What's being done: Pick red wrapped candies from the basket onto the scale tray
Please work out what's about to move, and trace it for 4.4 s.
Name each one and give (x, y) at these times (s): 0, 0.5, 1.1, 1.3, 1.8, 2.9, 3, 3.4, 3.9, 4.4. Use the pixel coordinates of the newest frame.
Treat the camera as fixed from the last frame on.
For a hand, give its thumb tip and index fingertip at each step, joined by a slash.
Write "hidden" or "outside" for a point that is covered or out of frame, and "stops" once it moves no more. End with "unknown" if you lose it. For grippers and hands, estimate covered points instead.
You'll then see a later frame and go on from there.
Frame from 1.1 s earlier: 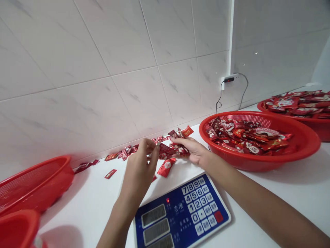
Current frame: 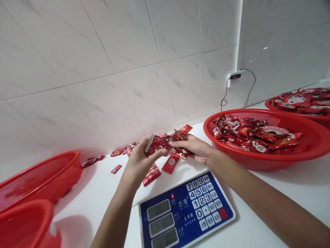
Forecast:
handful of red wrapped candies: (180, 141) (179, 142) (179, 142) (179, 142) (179, 142) (177, 150) (177, 150) (175, 152) (177, 153) (176, 146)
red and white candy packet: (158, 145) (157, 147) (157, 147) (158, 147) (157, 147) (157, 158) stops
dark red candy packet: hidden hidden hidden hidden hidden hidden hidden (171, 150) (170, 146) (156, 137)
left hand: (165, 147)/(161, 145) (168, 150)/(166, 148) (167, 151)/(166, 148) (169, 150)/(167, 148) (169, 149)/(166, 151) (174, 152)/(178, 139) (177, 157)/(178, 137) (167, 146)/(168, 155) (170, 146)/(166, 154) (158, 138)/(156, 144)
right hand: (168, 144)/(169, 140) (166, 150)/(169, 142) (165, 150)/(168, 143) (166, 150)/(168, 143) (166, 151)/(168, 143) (168, 164)/(166, 154) (170, 165)/(166, 155) (169, 166)/(165, 150) (168, 168)/(163, 153) (166, 153)/(165, 143)

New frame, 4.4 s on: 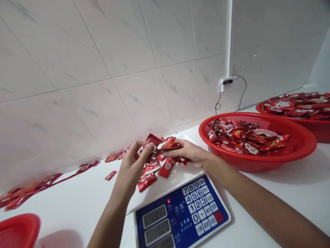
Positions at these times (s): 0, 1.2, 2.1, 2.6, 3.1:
handful of red wrapped candies: (172, 150) (175, 151) (179, 142) (180, 144) (185, 135)
dark red candy packet: (152, 143) (161, 151) (145, 141) (151, 146) (162, 159)
left hand: (154, 143)/(152, 149) (164, 153)/(162, 151) (144, 143)/(144, 142) (151, 150)/(149, 151) (156, 152)/(157, 150)
right hand: (162, 159)/(161, 148) (162, 148)/(162, 151) (165, 138)/(174, 145) (166, 144)/(174, 148) (174, 121)/(175, 129)

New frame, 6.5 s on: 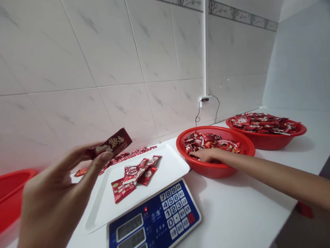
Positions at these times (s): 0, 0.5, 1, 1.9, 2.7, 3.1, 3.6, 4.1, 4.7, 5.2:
red and white candy packet: (131, 173) (131, 173) (131, 173) (131, 173) (131, 173) (131, 173) (131, 173) (131, 173) (147, 174) (146, 147)
maroon candy packet with gold lettering: hidden hidden (118, 153) (131, 177) hidden hidden hidden hidden hidden hidden
bunch of red and orange candy packets: hidden hidden hidden (165, 141) (150, 167) (149, 171) (159, 160) (218, 113) (215, 111) (214, 113)
long red candy stick packet: hidden hidden hidden (175, 154) (160, 183) (162, 184) (175, 167) (222, 122) (218, 122) (217, 123)
right hand: (199, 164)/(189, 158) (200, 129)/(197, 129) (205, 146)/(207, 147) (156, 118)/(160, 126) (127, 150)/(134, 154) (130, 146)/(138, 157) (144, 139)/(152, 150) (217, 101)/(221, 110) (216, 101)/(218, 108) (216, 100)/(217, 112)

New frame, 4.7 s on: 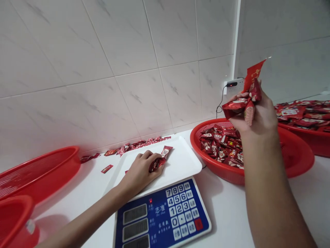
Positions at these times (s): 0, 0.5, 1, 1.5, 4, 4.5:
red and white candy packet: (154, 165) (154, 138) (167, 150) (130, 172) hidden hidden
bunch of red and orange candy packets: (246, 95) (243, 98) (238, 101) (237, 102) (157, 157) (157, 149)
long red candy stick packet: (250, 112) (248, 113) (242, 114) (243, 115) (168, 165) (170, 163)
left hand: (163, 165)/(164, 160) (158, 135)/(160, 136) (168, 156)/(173, 153) (135, 172)/(138, 167) (108, 138)/(110, 131) (160, 147)/(157, 145)
right hand: (249, 79)/(252, 90) (251, 78)/(248, 96) (238, 86)/(245, 95) (242, 92)/(245, 93) (145, 144)/(148, 146) (146, 136)/(152, 138)

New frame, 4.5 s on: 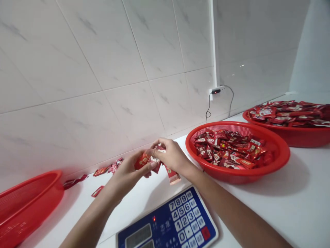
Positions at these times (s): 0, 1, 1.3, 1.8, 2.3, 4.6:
bunch of red and orange candy packets: (157, 161) (110, 165) (115, 171) (115, 163) (120, 156) (143, 165)
long red candy stick packet: (172, 174) (159, 180) (157, 182) (151, 190) stops
left hand: (160, 159)/(156, 157) (104, 168)/(116, 161) (108, 177)/(119, 165) (113, 169)/(116, 156) (122, 162)/(123, 146) (150, 175)/(154, 169)
right hand: (144, 150)/(150, 151) (150, 156)/(148, 156) (142, 170)/(146, 162) (156, 175)/(153, 174) (145, 143)/(147, 156) (254, 165)/(236, 139)

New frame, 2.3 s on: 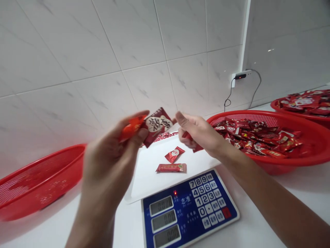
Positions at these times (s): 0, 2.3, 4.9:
bunch of red and orange candy packets: (150, 126) (171, 138) hidden
left hand: (153, 131)/(152, 117) (180, 147)/(180, 144) unknown
right hand: (173, 116)/(172, 132) (285, 155)/(262, 128) (266, 153)/(256, 150)

